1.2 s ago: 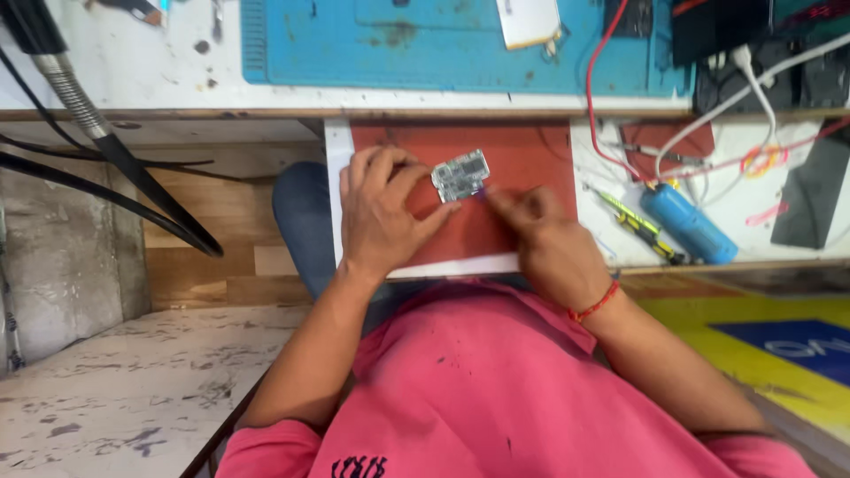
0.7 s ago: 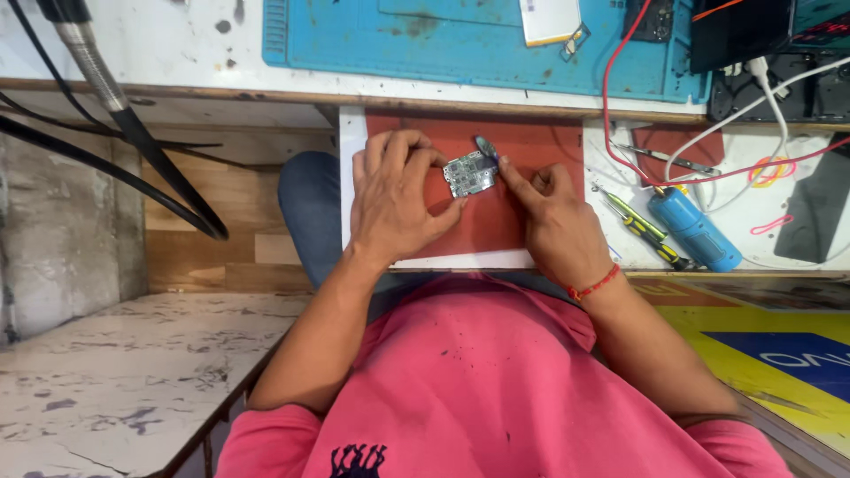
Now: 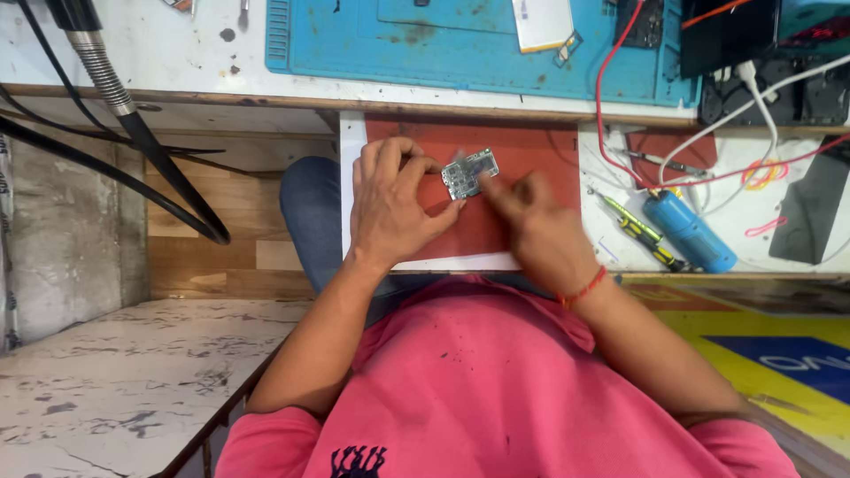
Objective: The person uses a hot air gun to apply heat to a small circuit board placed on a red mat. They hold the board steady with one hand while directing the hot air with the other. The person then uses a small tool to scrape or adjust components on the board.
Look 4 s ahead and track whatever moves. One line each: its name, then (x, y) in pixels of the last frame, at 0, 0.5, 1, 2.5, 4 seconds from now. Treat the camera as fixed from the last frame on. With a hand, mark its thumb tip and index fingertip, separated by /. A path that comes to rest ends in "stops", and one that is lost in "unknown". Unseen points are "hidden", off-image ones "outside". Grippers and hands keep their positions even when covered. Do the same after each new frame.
small cleaning brush: (473, 174) (475, 195) (468, 193) (489, 157) (491, 181)
right hand: (521, 227)/(480, 187) (523, 228)/(486, 187) (519, 218)/(482, 182) (530, 219)/(494, 181) (530, 219)/(493, 175)

